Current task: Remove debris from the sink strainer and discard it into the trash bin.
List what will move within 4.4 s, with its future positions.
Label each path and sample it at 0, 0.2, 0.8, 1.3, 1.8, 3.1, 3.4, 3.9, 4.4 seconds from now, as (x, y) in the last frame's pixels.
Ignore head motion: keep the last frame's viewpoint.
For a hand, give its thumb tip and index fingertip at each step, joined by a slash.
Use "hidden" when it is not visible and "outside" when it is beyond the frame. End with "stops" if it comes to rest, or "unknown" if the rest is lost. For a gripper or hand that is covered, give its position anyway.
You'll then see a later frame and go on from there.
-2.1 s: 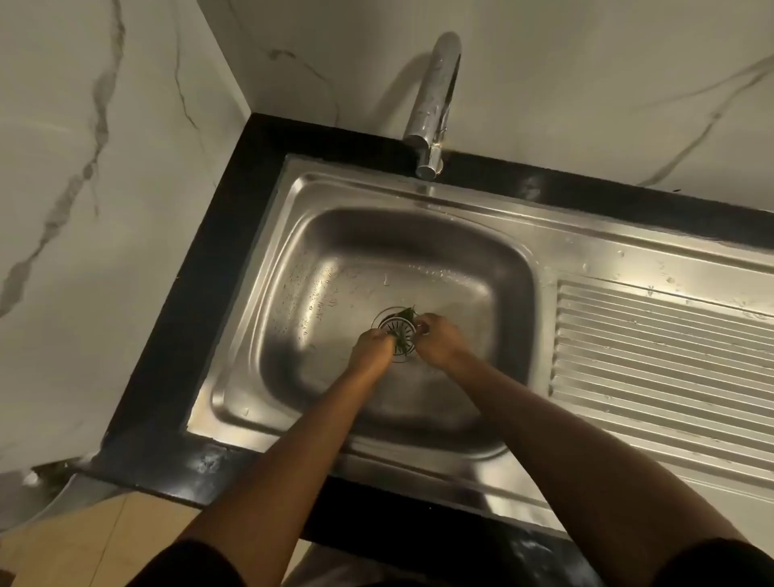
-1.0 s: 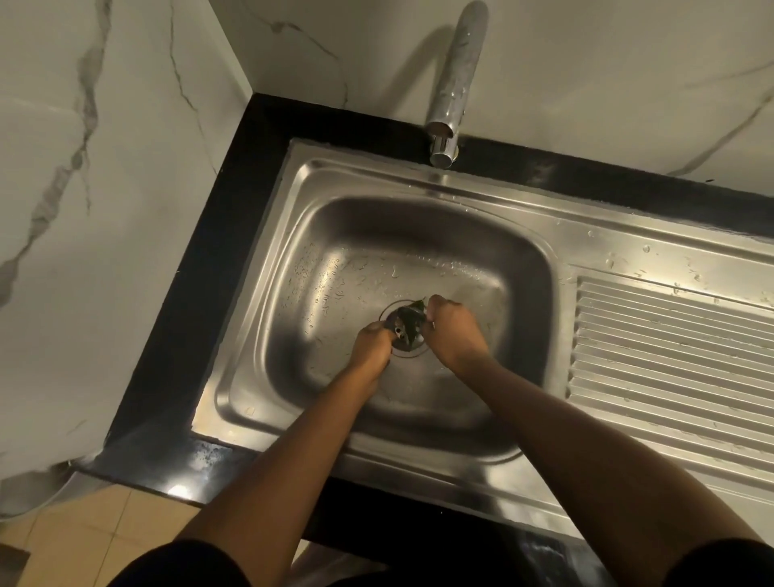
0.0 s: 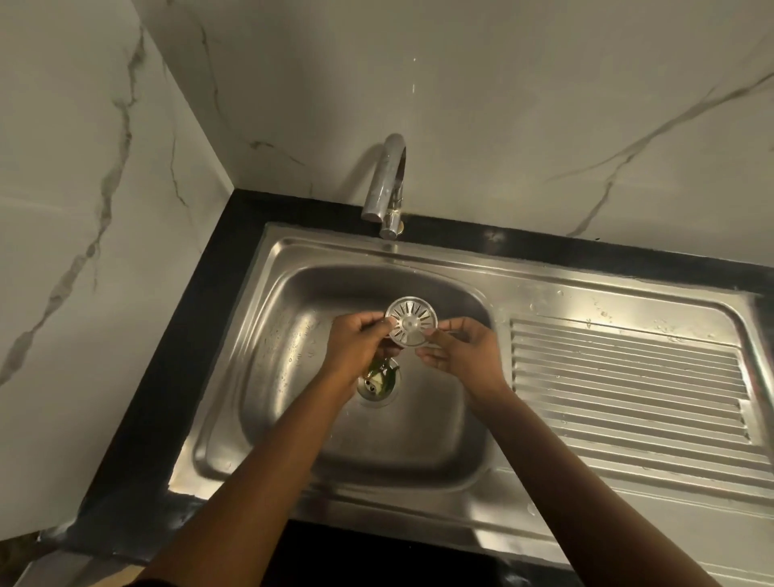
round metal sink strainer: (410, 322) (430, 291) (472, 240) stops
green leaves and vegetable scraps: (379, 379) (379, 379) (379, 379) (379, 379) (379, 379) hidden (378, 380) (379, 387) (374, 481)
left hand: (391, 323)/(394, 320) (414, 294)/(411, 289) (450, 248)/(454, 242) (444, 250)/(446, 247) (364, 356)/(367, 344) (348, 379)/(355, 369) (342, 381)/(349, 371) (343, 375)/(347, 362) (336, 435)/(339, 419)
right hand: (429, 331)/(435, 330) (451, 300)/(456, 299) (486, 258)/(491, 248) (494, 257)/(496, 251) (399, 363)/(388, 357) (391, 398)/(373, 379) (381, 384)/(374, 379) (382, 377)/(380, 367) (385, 452)/(376, 435)

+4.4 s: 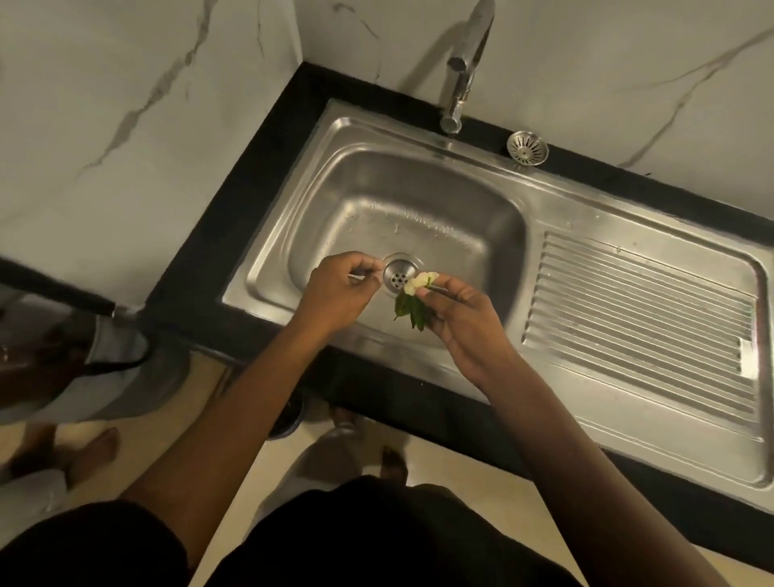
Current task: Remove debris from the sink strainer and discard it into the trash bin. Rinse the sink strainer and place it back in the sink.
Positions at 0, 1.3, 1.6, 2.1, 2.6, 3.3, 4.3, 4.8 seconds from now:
green leaves and vegetable scraps: (415, 299) (262, 439) (271, 425) (239, 431) hidden hidden hidden hidden
left hand: (380, 273)/(383, 264) (234, 472)/(238, 464) (245, 466)/(248, 459) (236, 459)/(240, 451) (224, 459)/(228, 444) (329, 452)/(334, 424) (492, 288)/(483, 246) (467, 204)/(467, 168)
right hand: (421, 293)/(414, 281) (275, 428)/(270, 422) (280, 419)/(280, 412) (270, 414)/(272, 404) (260, 439)/(257, 429) (396, 430)/(393, 417) (569, 310)/(573, 287) (533, 234)/(541, 215)

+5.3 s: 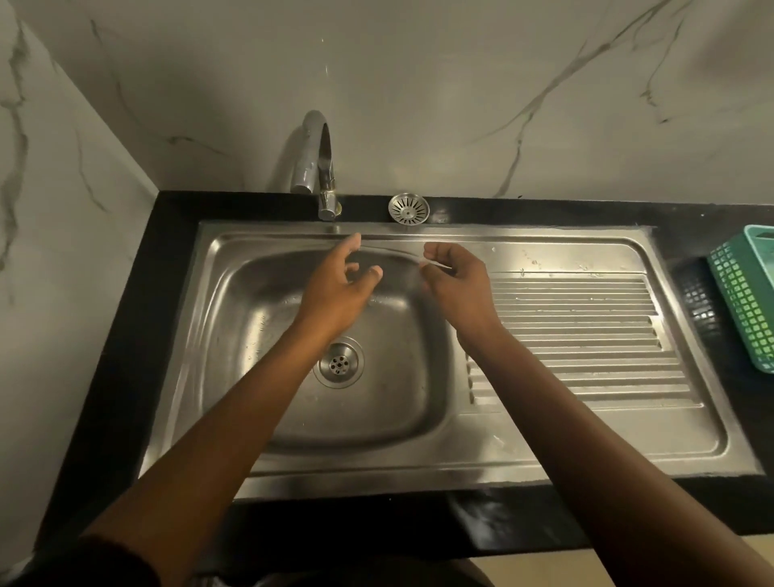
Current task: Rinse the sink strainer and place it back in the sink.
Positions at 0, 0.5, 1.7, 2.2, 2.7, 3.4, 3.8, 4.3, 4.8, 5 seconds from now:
round metal sink strainer: (409, 209) (409, 209) (372, 268) (352, 263) (318, 267) (324, 250) (305, 253) (319, 253) (346, 241) (341, 244)
left hand: (378, 266)/(359, 232) (401, 220)/(378, 205) (333, 188)/(325, 203) (309, 202)/(312, 214) (302, 274)/(302, 276) (305, 250)/(322, 266) (278, 243)/(293, 257) (305, 264)/(313, 266) (323, 231)/(326, 235) (309, 244)/(320, 231)
right hand: (424, 265)/(429, 249) (433, 212)/(438, 195) (381, 268)/(380, 263) (361, 263)/(363, 258) (329, 269)/(323, 267) (342, 224)/(340, 239) (329, 253)/(325, 252) (326, 227)/(323, 230) (370, 243)/(365, 234) (360, 254)/(358, 246)

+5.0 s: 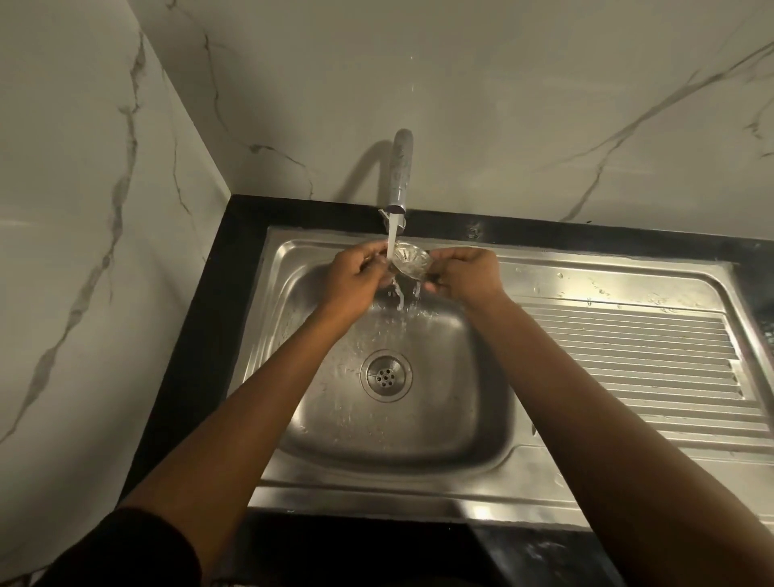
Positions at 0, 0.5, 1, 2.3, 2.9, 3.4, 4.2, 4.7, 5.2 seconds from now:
round metal sink strainer: (411, 261) (379, 272) (400, 275) (419, 300) (424, 293) (410, 353) (387, 375) stops
left hand: (382, 260)/(393, 248) (365, 264)/(367, 268) (366, 275)/(369, 277) (363, 246)/(363, 223) (374, 257)/(383, 222) (357, 340)/(363, 337) (346, 372)/(356, 371) (353, 369)/(362, 368) (395, 381)/(399, 369)
right hand: (431, 273)/(430, 265) (402, 261)/(397, 277) (409, 264)/(409, 269) (439, 306)/(424, 304) (440, 291)/(432, 273) (425, 348)/(425, 344) (406, 379)/(403, 370) (407, 370)/(399, 365) (430, 412)/(425, 383)

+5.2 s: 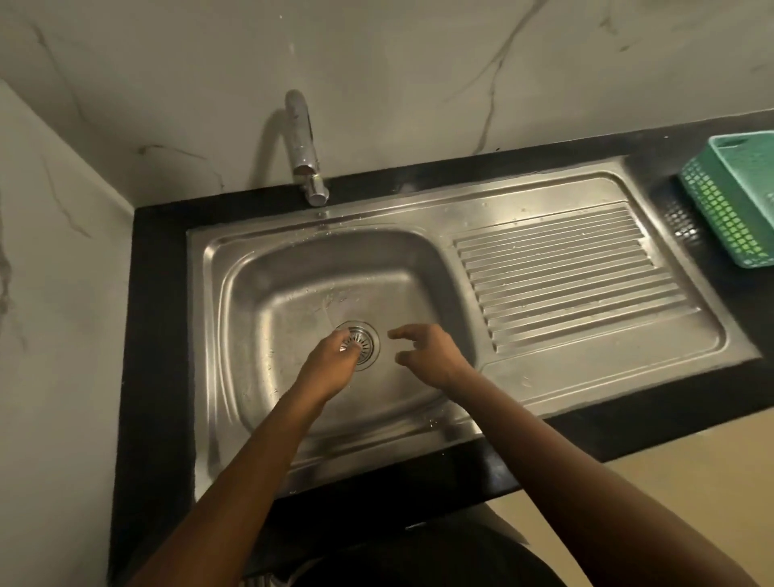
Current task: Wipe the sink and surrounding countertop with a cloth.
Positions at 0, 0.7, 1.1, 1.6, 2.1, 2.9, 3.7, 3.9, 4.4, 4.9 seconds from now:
green cleaning cloth: hidden outside outside outside outside (739, 215) (673, 179) (644, 171) (586, 213) (549, 218)
left hand: (359, 341)/(361, 331) (539, 321)/(553, 315) (704, 342)/(700, 326) outside outside (760, 259)/(752, 254) (690, 251)/(689, 246) (662, 257)/(660, 252) (594, 283)/(600, 276) (557, 281)/(567, 275)
right hand: (400, 359)/(389, 336) (580, 331)/(569, 320) (749, 362)/(743, 347) outside outside (746, 232)/(762, 212) (709, 184)/(711, 145) (672, 191)/(660, 170) (587, 227)/(581, 222) (574, 232)/(554, 211)

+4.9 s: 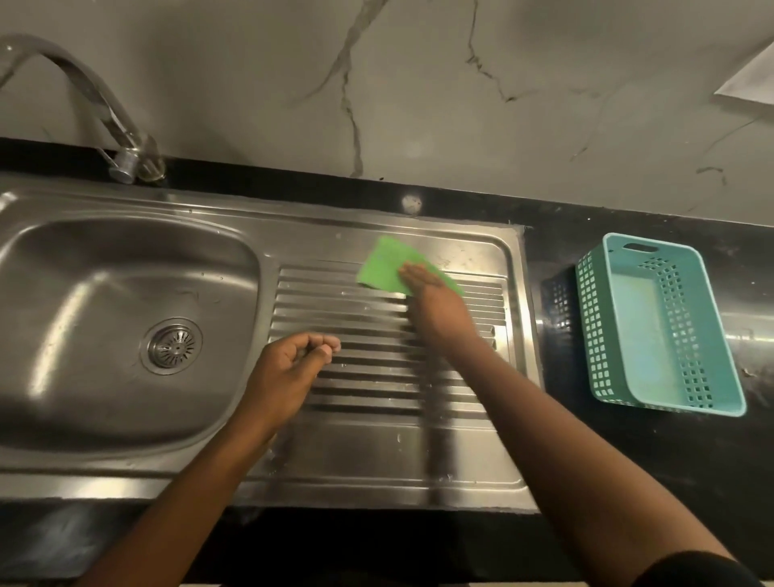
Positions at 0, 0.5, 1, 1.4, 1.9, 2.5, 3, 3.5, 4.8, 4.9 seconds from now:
green cleaning cloth: (404, 271) (344, 240) (459, 241) (460, 234) (336, 248) (481, 276) (482, 307) (314, 305) (431, 292) (472, 293)
left hand: (324, 347)/(338, 343) (299, 341)/(314, 332) (307, 336)/(320, 325) (305, 337)/(320, 325) (303, 336)/(318, 322) (332, 346)/(351, 335) (343, 353)/(364, 344) (268, 357)/(285, 348) (235, 361)/(252, 352) (237, 361)/(252, 352)
right hand: (417, 294)/(405, 265) (337, 265)/(331, 238) (457, 267)/(461, 245) (450, 245)/(456, 229) (351, 270)/(331, 241) (500, 315)/(489, 286) (480, 337)/(487, 319) (305, 344)/(300, 301) (430, 320)/(426, 287) (469, 321)/(469, 292)

